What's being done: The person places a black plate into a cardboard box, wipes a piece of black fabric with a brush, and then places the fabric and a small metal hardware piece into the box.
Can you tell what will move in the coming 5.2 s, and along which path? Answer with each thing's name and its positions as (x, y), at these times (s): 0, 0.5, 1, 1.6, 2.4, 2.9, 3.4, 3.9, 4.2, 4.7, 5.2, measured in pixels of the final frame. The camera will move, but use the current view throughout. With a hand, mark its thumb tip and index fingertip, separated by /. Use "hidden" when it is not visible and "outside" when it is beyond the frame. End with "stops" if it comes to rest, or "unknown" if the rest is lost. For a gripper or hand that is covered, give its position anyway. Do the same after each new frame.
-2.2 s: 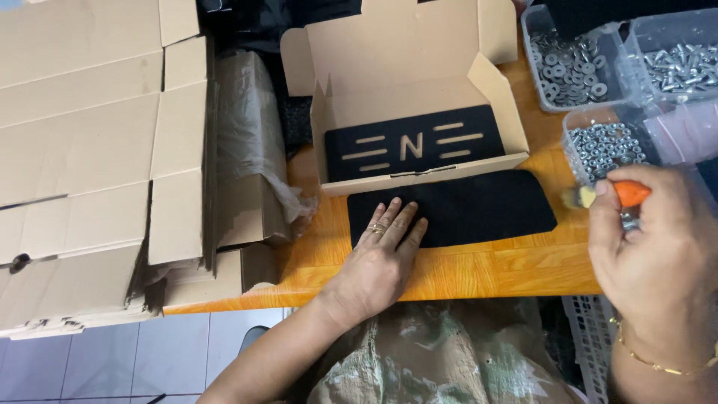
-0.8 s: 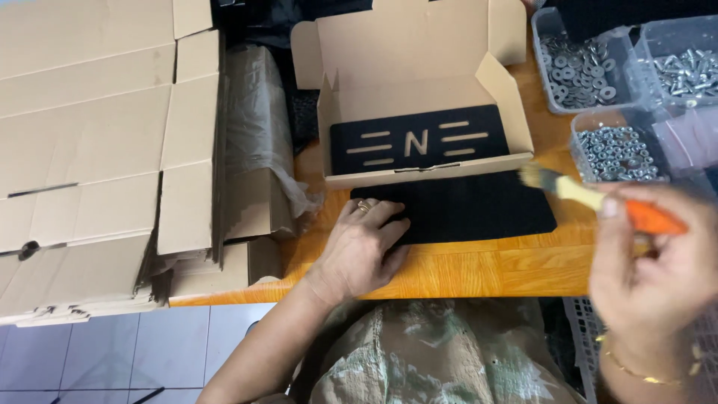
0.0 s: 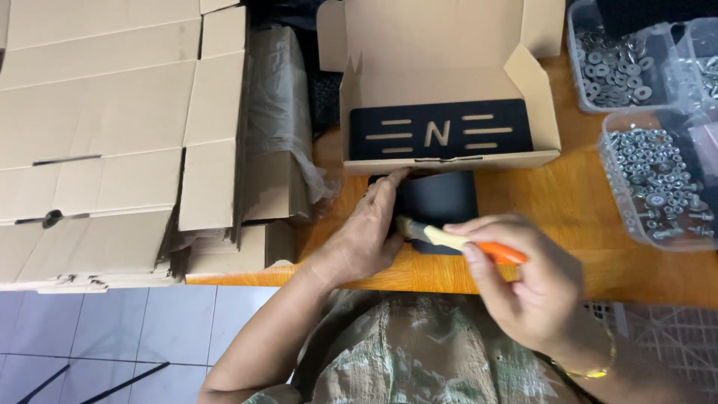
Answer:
black fabric strip: (440, 209) (447, 207) (489, 208) (477, 206) (469, 198) (471, 203) (471, 203) (469, 201) (471, 194) (474, 200) (474, 205)
orange-handled brush: (454, 240) (515, 231) (676, 171) (602, 172) (505, 234) (439, 251) (555, 224) (547, 211) (433, 209) (462, 216) (586, 206)
left hand: (398, 232)/(407, 173) (408, 247)/(407, 174) (405, 244)/(412, 188) (399, 241)/(427, 208) (395, 230)/(420, 208) (396, 238)/(410, 196) (404, 233)/(414, 216) (391, 229)/(407, 212) (396, 237)/(396, 219) (399, 243)/(399, 226) (403, 235)/(423, 202)
right hand: (478, 247)/(478, 233) (547, 240)/(546, 227) (566, 221)/(574, 205) (616, 165)/(623, 156) (530, 251)/(535, 238) (464, 276)/(463, 256) (579, 248)/(580, 239) (561, 231)/(568, 222) (445, 228)/(436, 220) (483, 254)/(476, 239) (586, 218)/(593, 209)

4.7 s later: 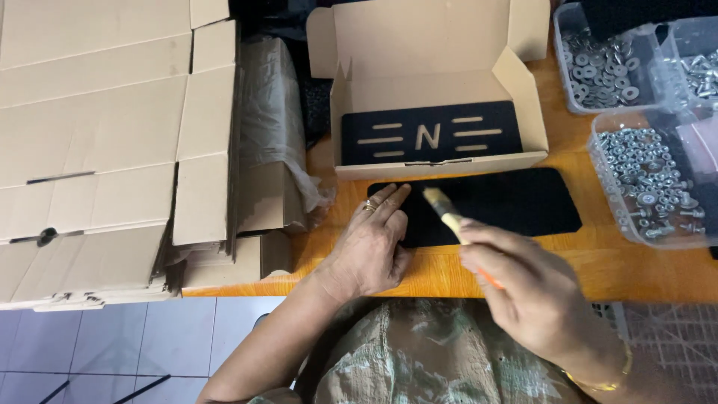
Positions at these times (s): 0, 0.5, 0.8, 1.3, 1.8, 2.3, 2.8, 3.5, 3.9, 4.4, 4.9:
black fabric strip: (472, 206) (473, 212) (479, 213) (481, 236) (476, 240) (497, 160) (440, 130) (442, 146) stops
orange-handled brush: (460, 228) (583, 214) (620, 194) (574, 175) (574, 187) (574, 187) hidden hidden hidden hidden hidden
left hand: (399, 251)/(398, 234) (403, 244)/(422, 210) (400, 241)/(420, 218) (395, 233)/(416, 213) (388, 234)/(415, 213) (378, 169)/(394, 167) (362, 137)/(368, 134) (406, 181)/(375, 149) (428, 169)/(386, 139) (412, 171)/(378, 143) (371, 171)/(373, 163)
right hand: (483, 262)/(475, 247) (585, 224)/(591, 215) (614, 208)/(613, 196) (585, 225)/(574, 196) (556, 266)/(560, 249) (621, 154)/(598, 131) (519, 109)/(490, 107) (496, 142)/(492, 106) (519, 122)/(504, 83) (521, 128)/(509, 105) (514, 128)/(508, 112)

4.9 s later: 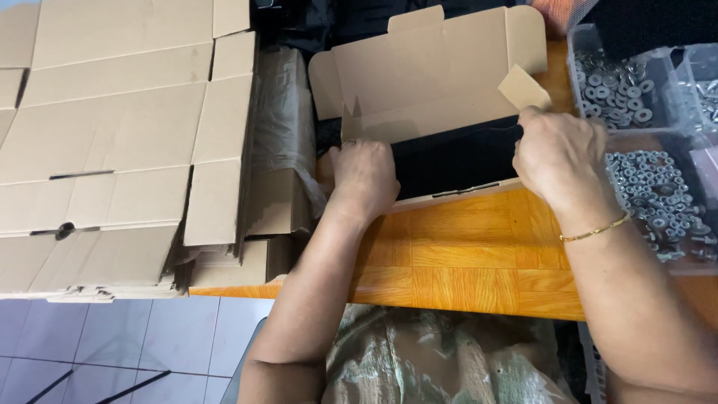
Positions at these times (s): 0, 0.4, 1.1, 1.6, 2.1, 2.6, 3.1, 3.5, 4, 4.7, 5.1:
left hand: (380, 180)/(382, 172) (381, 172)/(374, 152) (392, 167)/(377, 148) (407, 175)/(380, 151) (382, 175)/(386, 153) (378, 165)/(382, 150) (381, 168)/(381, 149) (378, 164)/(382, 148) (378, 159)/(381, 145) (383, 173)/(386, 151) (385, 166)/(386, 148)
right hand: (524, 144)/(519, 128) (535, 143)/(537, 113) (510, 147)/(530, 126) (501, 156)/(514, 135) (503, 145)/(507, 131) (511, 136)/(520, 116) (508, 149)/(520, 117) (510, 148)/(510, 117) (529, 137)/(527, 110) (504, 155)/(524, 107) (515, 140)/(487, 105)

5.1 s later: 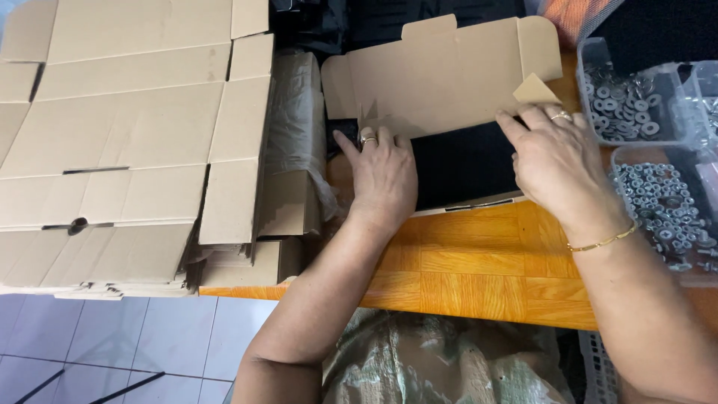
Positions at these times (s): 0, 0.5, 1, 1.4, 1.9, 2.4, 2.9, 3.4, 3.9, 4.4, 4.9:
black fabric strip: (463, 165) (463, 168) (462, 171) (462, 174) (461, 177) (461, 178) (467, 177) (471, 178) (469, 180) stops
open cardboard box: (449, 119) (447, 120) (446, 120) (455, 128) (455, 127) (455, 128) (458, 129) (464, 133) stops
left hand: (396, 170)/(397, 153) (393, 157)/(402, 149) (462, 163)/(420, 171) (471, 194)/(423, 160) (417, 163)/(405, 156) (423, 151)/(405, 161) (413, 177)/(408, 171) (421, 175)/(411, 166) (415, 176)/(409, 164) (395, 173)/(405, 160) (392, 175)/(401, 146)
right hand: (526, 148)/(500, 113) (515, 156)/(499, 129) (495, 161)/(493, 132) (493, 186)/(496, 141) (491, 189)/(497, 136) (489, 186)/(512, 155) (491, 165)/(516, 144) (513, 154)/(516, 135) (497, 164)/(519, 151) (503, 178)/(515, 163) (512, 178)/(519, 167)

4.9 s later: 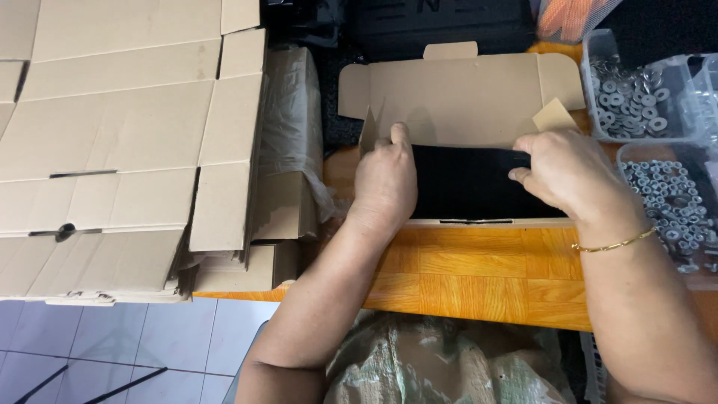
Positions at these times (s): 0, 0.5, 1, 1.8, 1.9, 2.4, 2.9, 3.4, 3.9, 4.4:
black fabric strip: (467, 183) (468, 185) (470, 177) (469, 183) (471, 183) (470, 186) (471, 184) (463, 183) (466, 182) (481, 197)
left hand: (390, 174)/(399, 144) (404, 161)/(398, 152) (474, 185)/(433, 183) (470, 196)/(427, 165) (470, 196)/(427, 167) (461, 186)/(413, 190) (480, 205)/(441, 181) (430, 229)/(440, 178) (443, 238)/(443, 191) (503, 177)/(489, 186)
right hand: (512, 177)/(520, 165) (522, 179)/(520, 161) (525, 176)/(514, 158) (518, 185)/(524, 165) (520, 184)/(526, 165) (528, 191)/(534, 183) (508, 190)/(511, 189) (494, 189)/(516, 203) (479, 215)/(496, 217) (700, 117)/(691, 122)

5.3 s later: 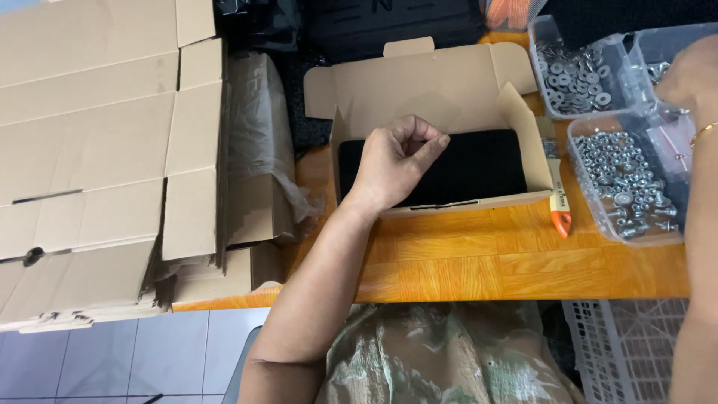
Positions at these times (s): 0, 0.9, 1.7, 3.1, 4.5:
small metal screw: hidden (531, 108) (442, 129) (432, 121) (447, 133)
left hand: (445, 139)/(438, 148) (435, 126)/(449, 129) (432, 133)/(435, 128) (428, 128)/(431, 126) (437, 141)/(443, 131)
right hand: (652, 87)/(679, 85) (544, 102)/(537, 94) (451, 130)/(447, 129) (555, 101)/(559, 83) (466, 129)/(461, 115)

